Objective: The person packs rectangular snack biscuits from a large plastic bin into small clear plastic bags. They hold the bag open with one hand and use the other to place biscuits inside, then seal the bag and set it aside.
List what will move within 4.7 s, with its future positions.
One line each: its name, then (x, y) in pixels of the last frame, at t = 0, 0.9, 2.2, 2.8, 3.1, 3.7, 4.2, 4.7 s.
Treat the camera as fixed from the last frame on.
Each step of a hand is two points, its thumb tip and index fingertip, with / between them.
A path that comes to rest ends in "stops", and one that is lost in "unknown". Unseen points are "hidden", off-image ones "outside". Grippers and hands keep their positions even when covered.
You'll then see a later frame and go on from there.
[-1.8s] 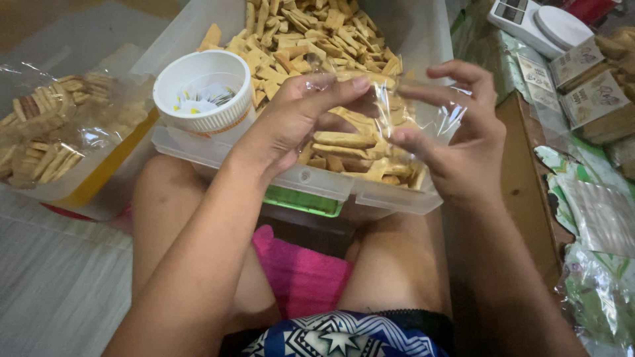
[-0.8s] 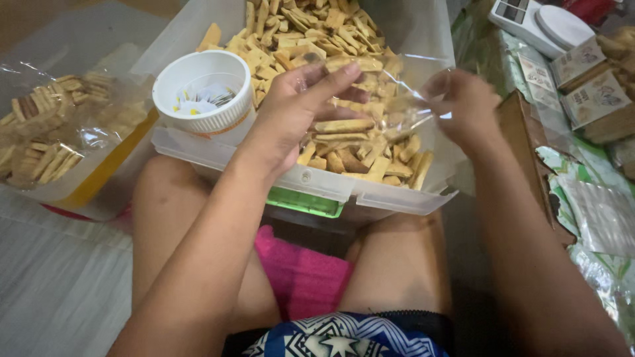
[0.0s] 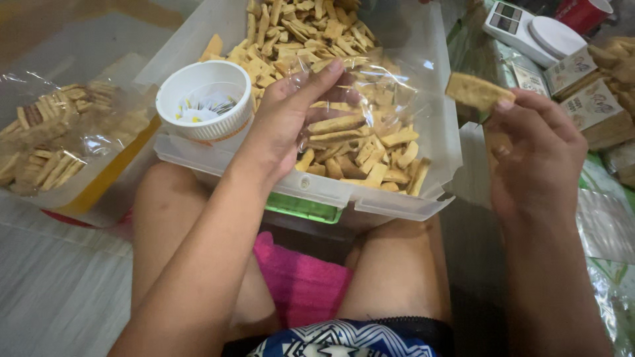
clear plastic bag: (357, 99) (370, 117) (364, 109) (360, 107) (359, 105) (375, 120) stops
rectangular biscuit: (478, 92) (400, 111) (341, 122) (341, 119) (341, 116) (348, 132) stops
rectangular biscuit: hidden hidden hidden (430, 100) (475, 102) (391, 117) (368, 118) (355, 124)
left hand: (334, 69)/(347, 78) (349, 83)/(360, 95) (341, 80)/(352, 87) (338, 74)/(349, 82) (339, 69)/(352, 82) (355, 85)/(362, 94) stops
right hand: (504, 108)/(510, 96) (430, 125)/(438, 106) (439, 118)/(430, 116) (443, 116)/(446, 101) (494, 105)/(488, 100) (416, 126)/(419, 104) (392, 134)/(400, 115) (426, 124)/(428, 104)

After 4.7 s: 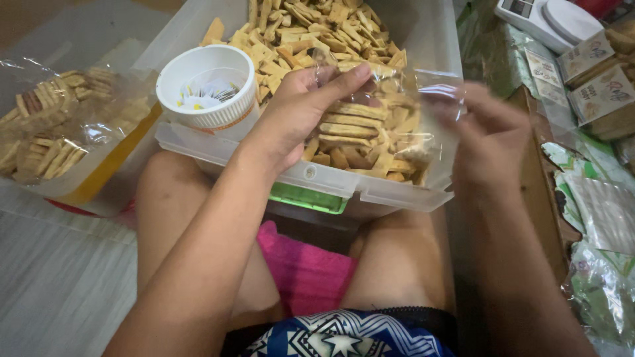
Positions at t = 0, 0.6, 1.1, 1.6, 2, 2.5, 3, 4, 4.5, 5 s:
clear plastic bag: (379, 109) (375, 110) (374, 105) (369, 91) (375, 103) (381, 108) (374, 102) (370, 100) (377, 107) (379, 112)
rectangular biscuit: (352, 121) (350, 123) (348, 121) (343, 108) (349, 118) (351, 122) (348, 116) (344, 114) (351, 120) hidden
rectangular biscuit: (357, 111) (356, 113) (354, 111) (348, 97) (354, 108) (356, 112) (353, 106) (349, 103) (355, 110) hidden
rectangular biscuit: hidden hidden hidden (478, 70) (418, 90) (367, 101) (359, 95) (355, 92) (362, 100) hidden
rectangular biscuit: hidden hidden hidden hidden hidden hidden hidden (443, 90) (391, 89) (381, 92)
left hand: (361, 72)/(368, 82) (354, 72)/(360, 83) (354, 70)/(361, 83) (343, 57)/(354, 72) (355, 66)/(361, 77) (361, 73)/(369, 86) (353, 67)/(363, 76) (348, 62)/(359, 78) (360, 71)/(364, 82) (370, 84)/(373, 93)
right hand: (432, 111)/(434, 90) (390, 128)/(374, 102) (388, 104)/(389, 96) (494, 83)/(495, 65) (441, 108)/(450, 82) (397, 119)/(400, 97) (413, 74)/(407, 70) (467, 110)/(471, 89) (415, 108)/(430, 88) (405, 106)/(421, 95)

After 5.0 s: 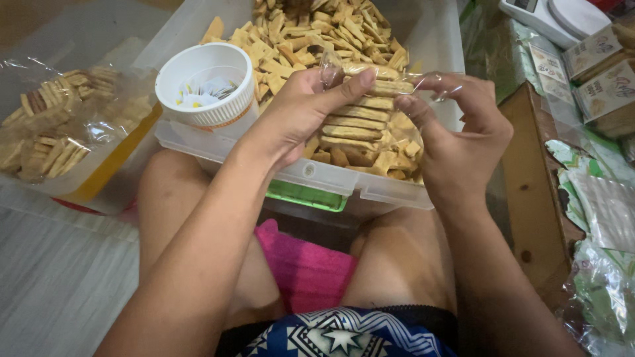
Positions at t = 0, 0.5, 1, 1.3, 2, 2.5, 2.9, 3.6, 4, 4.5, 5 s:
clear plastic bag: (377, 107) (376, 117) (379, 121) (377, 119) (382, 113) (432, 138) (400, 107) (379, 110) (377, 113) stops
rectangular biscuit: (379, 87) (376, 95) (371, 98) (369, 95) (368, 89) hidden hidden hidden hidden hidden hidden
rectangular biscuit: hidden hidden hidden hidden hidden hidden hidden (424, 88) (410, 96) (395, 106) (380, 100)
left hand: (368, 79)/(372, 88) (372, 97)/(378, 93) (376, 102)/(378, 95) (373, 100)/(382, 94) (376, 99)/(380, 89) (419, 124)/(417, 111) (388, 93)/(386, 85) (365, 84)/(370, 83) (366, 85)/(374, 89) (370, 91)/(375, 95) (369, 85)/(378, 91)
right hand: (403, 101)/(419, 89) (403, 106)/(411, 97) (405, 111)/(413, 104) (405, 105)/(411, 106) (439, 89)/(445, 74) (383, 34)/(380, 17) unknown

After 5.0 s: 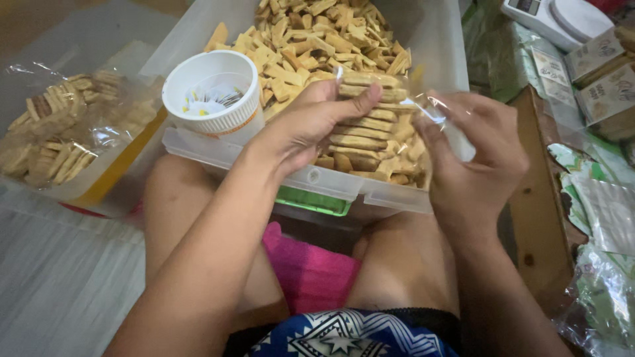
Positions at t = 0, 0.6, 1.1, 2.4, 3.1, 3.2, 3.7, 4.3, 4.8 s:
clear plastic bag: (381, 121) (382, 125) (361, 108) (348, 132) (340, 128) (342, 129) (351, 103) (357, 108) (357, 109)
small white and yellow packet: hidden hidden hidden hidden (208, 92) (199, 64) (486, 57) (369, 98) (361, 101)
left hand: (375, 92)/(383, 97) (380, 101)/(386, 103) (356, 82)/(356, 82) (346, 100)/(343, 92) (337, 112)/(342, 79) (342, 106)/(342, 82) (346, 75)/(353, 74) (352, 84)/(353, 84) (359, 89)/(359, 86)
right hand: (421, 125)/(432, 107) (410, 130)/(418, 124) (424, 42)/(430, 26) (205, 104)/(195, 92) (198, 79)/(189, 70) (200, 49)/(192, 37) (490, 57)/(505, 44) (384, 103)/(381, 99) (380, 106)/(379, 103)

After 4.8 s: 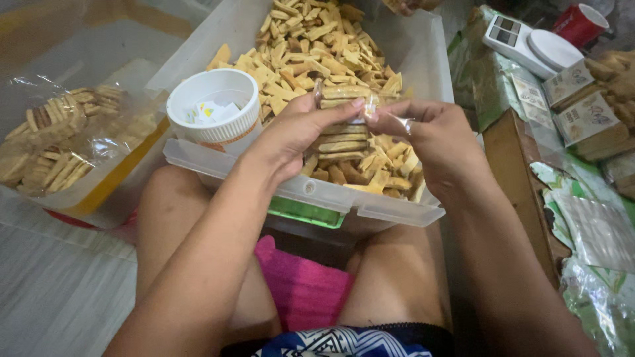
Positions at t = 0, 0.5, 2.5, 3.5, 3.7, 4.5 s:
clear plastic bag: hidden hidden hidden (388, 121) (383, 124) (366, 111)
left hand: (357, 105)/(356, 102) (347, 94)/(351, 90) (438, 105)/outside (390, 135)/(390, 125) (386, 132)/(392, 132) (355, 95)/(360, 131)
right hand: (377, 121)/(376, 119) (391, 114)/(381, 102) (526, 165)/(525, 163) (418, 101)/(411, 97) (420, 102)/(414, 97) (442, 105)/(448, 94)

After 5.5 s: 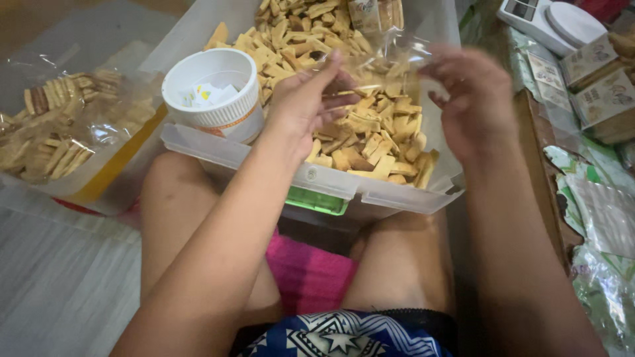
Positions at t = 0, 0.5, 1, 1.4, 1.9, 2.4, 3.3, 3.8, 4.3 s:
clear plastic bag: (375, 71) (356, 44) (344, 41) (366, 48) (377, 53) (351, 41) (355, 49) (389, 61) (383, 60)
rectangular biscuit: hidden hidden (452, 42) (376, 61) (333, 58) (317, 58) (321, 63) (340, 68) (339, 66)
rectangular biscuit: hidden hidden hidden hidden hidden hidden (426, 80) (371, 61) (352, 62)
left hand: (334, 58)/(342, 79) (304, 45)/(319, 57) (305, 39)/(322, 51) (347, 57)/(356, 57) (344, 58)/(353, 62) (311, 49)/(321, 44) (315, 51)/(324, 48) (356, 71)/(360, 75) (358, 64)/(373, 72)
right hand: (447, 67)/(444, 52) (338, 100)/(340, 81) (497, 49)/(484, 45) (392, 72)/(401, 53) (360, 88)/(365, 66) (341, 100)/(341, 92) (451, 86)/(453, 70) (393, 80)/(415, 50) (369, 93)/(377, 72)

